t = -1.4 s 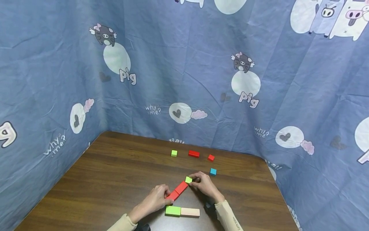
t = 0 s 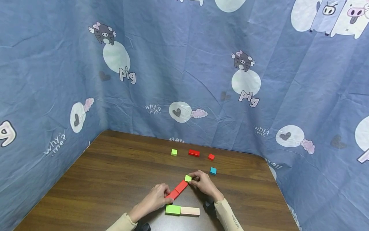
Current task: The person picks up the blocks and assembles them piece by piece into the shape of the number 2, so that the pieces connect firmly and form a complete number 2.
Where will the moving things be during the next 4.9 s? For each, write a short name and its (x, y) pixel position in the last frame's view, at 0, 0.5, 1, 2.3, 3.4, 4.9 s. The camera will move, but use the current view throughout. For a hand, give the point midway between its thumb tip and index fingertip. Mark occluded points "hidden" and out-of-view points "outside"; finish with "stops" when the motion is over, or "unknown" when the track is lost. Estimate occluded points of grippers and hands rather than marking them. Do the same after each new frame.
right hand: (183, 178) (183, 179) (184, 179) (193, 176) (207, 170) (209, 170)

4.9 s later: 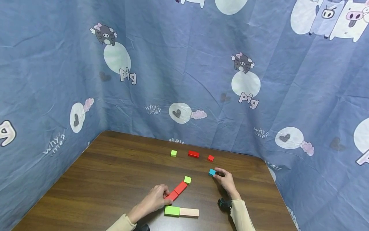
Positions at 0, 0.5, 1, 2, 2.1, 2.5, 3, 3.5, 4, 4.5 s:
small blue cube: (212, 173) (212, 172) (212, 173) (204, 173) (203, 172) (201, 172) (196, 172) (194, 172) stops
right hand: (208, 171) (208, 172) (208, 172) (200, 172) (199, 172) (197, 172) (193, 172) (191, 172) (189, 172) (188, 171)

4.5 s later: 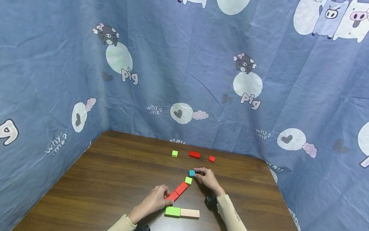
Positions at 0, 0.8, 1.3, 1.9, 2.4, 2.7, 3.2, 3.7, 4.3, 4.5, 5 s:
right hand: (189, 172) (187, 172) (187, 172) (187, 172) (187, 172) (187, 172) (189, 171) (192, 171) (198, 168) (200, 167) (206, 163)

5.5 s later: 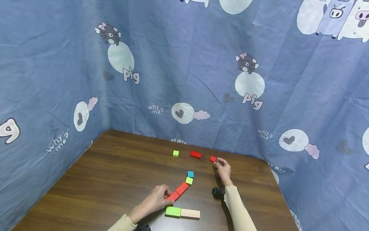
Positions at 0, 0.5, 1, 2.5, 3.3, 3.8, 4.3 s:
small red cube: (213, 159) (213, 159) (212, 160) (197, 165) (193, 166) stops
right hand: (210, 160) (209, 158) (208, 159) (194, 164) (190, 165) stops

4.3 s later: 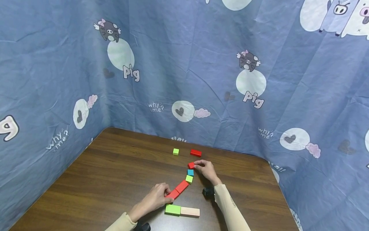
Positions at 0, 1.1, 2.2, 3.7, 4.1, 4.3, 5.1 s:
right hand: (189, 164) (186, 165) (186, 164) (188, 169) (186, 170) stops

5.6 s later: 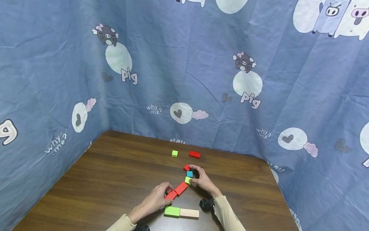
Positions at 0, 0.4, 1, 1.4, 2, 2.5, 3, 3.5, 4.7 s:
left hand: (167, 195) (168, 195) (168, 195) (169, 193) (167, 183) (170, 169) (172, 161) (173, 156) (185, 151)

